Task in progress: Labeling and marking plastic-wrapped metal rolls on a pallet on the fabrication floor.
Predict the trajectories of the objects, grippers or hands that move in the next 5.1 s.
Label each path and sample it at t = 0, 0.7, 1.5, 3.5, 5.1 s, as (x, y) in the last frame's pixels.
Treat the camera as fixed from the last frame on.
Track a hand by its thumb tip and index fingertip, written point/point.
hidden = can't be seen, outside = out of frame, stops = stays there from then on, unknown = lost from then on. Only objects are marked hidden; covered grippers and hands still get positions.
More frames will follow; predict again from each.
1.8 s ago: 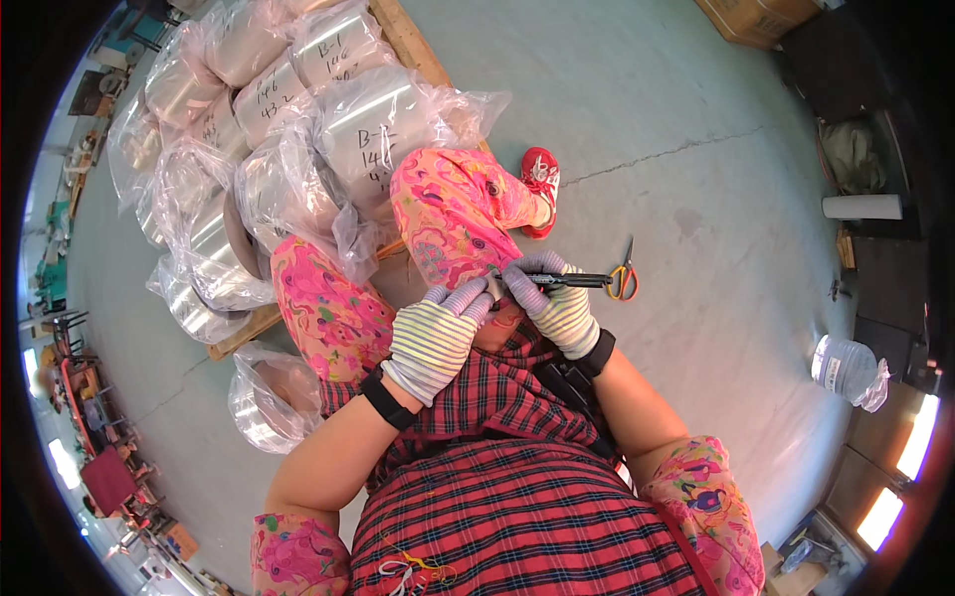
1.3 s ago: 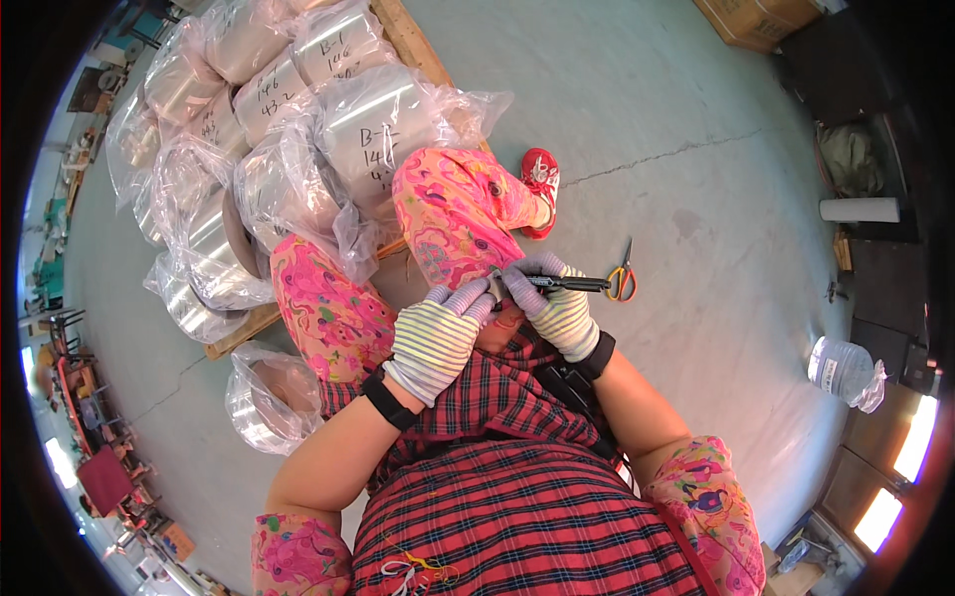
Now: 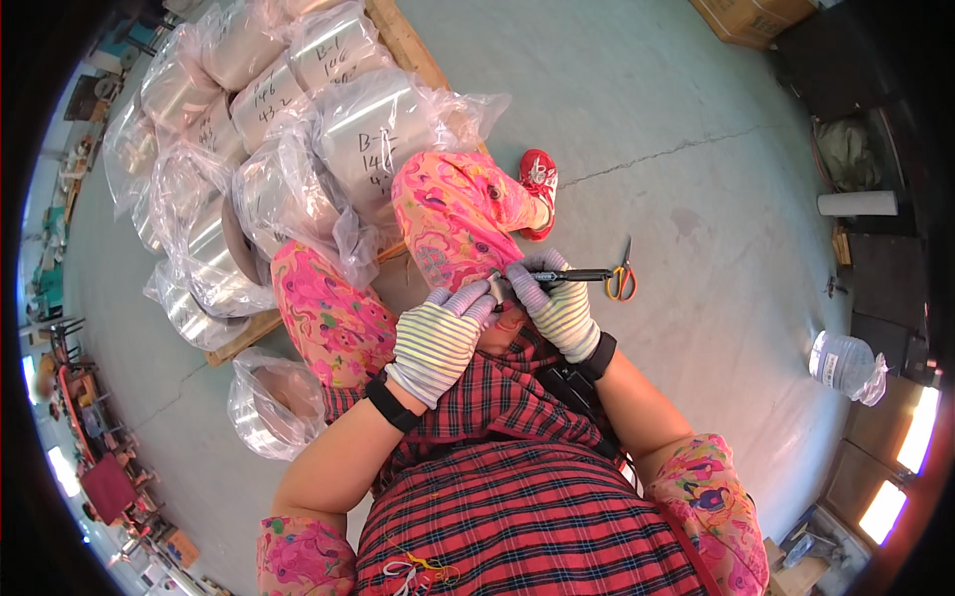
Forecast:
black marker pen: (567, 276) (569, 273) (646, 272) hidden (484, 245)
thin silver metal strip: (495, 288) (496, 284) (518, 289) hidden hidden
left hand: (486, 320)/(488, 301) (490, 309)/(487, 289) (504, 317)/(504, 286) (337, 230)/(344, 240) (278, 289)/(291, 290)
right hand: (515, 273)/(515, 270) (516, 281)/(523, 279) (595, 270)/(588, 284) (480, 293)/(479, 293) (427, 104)/(432, 124)

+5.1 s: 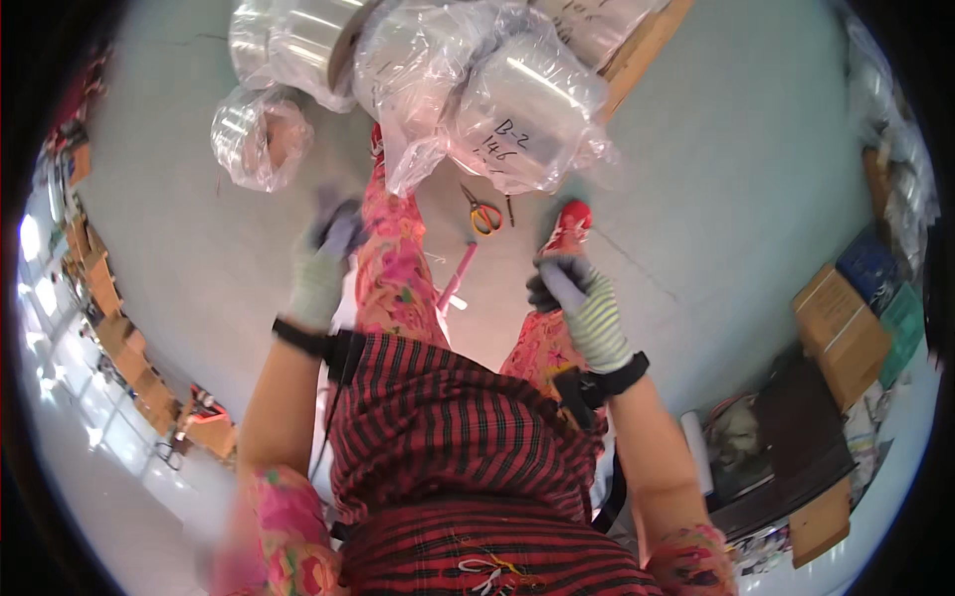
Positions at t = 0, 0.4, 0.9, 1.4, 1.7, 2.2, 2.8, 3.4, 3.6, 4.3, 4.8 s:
pink plastic chair with white cushion: (455, 283) (455, 283) (364, 324) (337, 345) stops
thin silver metal strip: hidden (365, 440) (369, 391) (454, 433) (473, 407) (460, 395) (468, 389) (455, 381) (454, 379) (457, 385) (463, 404)
thin silver metal strip: hidden hidden hidden (413, 336) (413, 336) (404, 329) (447, 398) (436, 390) (436, 389) (439, 391) (440, 417)
thin silver metal strip: hidden hidden hidden (413, 363) (413, 363) (413, 363) (430, 329) (430, 392) (430, 390) (432, 394) (439, 416)
thin silver metal strip: hidden hidden hidden (392, 352) (392, 352) (392, 352) (392, 352) (407, 312) (410, 282) (430, 304) (421, 405)
thin silver metal strip: hidden hidden hidden (410, 360) (410, 360) (410, 360) (410, 360) (410, 360) (410, 360) (421, 336) (396, 415)
left hand: (350, 222)/(355, 208) (373, 433)/(372, 430) (372, 393)/(368, 380) (445, 431)/(449, 420) (466, 403)/(470, 393) (452, 392)/(459, 381) (459, 386)/(466, 375) (456, 381)/(457, 377) (455, 383)/(457, 378) (456, 381)/(457, 376) (456, 401)/(459, 390)
right hand: (557, 263)/(546, 259) (560, 332)/(561, 325) (413, 307)/(422, 306) (455, 320)/(446, 312) (426, 298)/(420, 301) (418, 292)/(417, 289) (437, 315)/(427, 316) (429, 299)/(418, 291) (427, 271)/(420, 260) (455, 289)/(457, 283) (435, 381)/(439, 369)

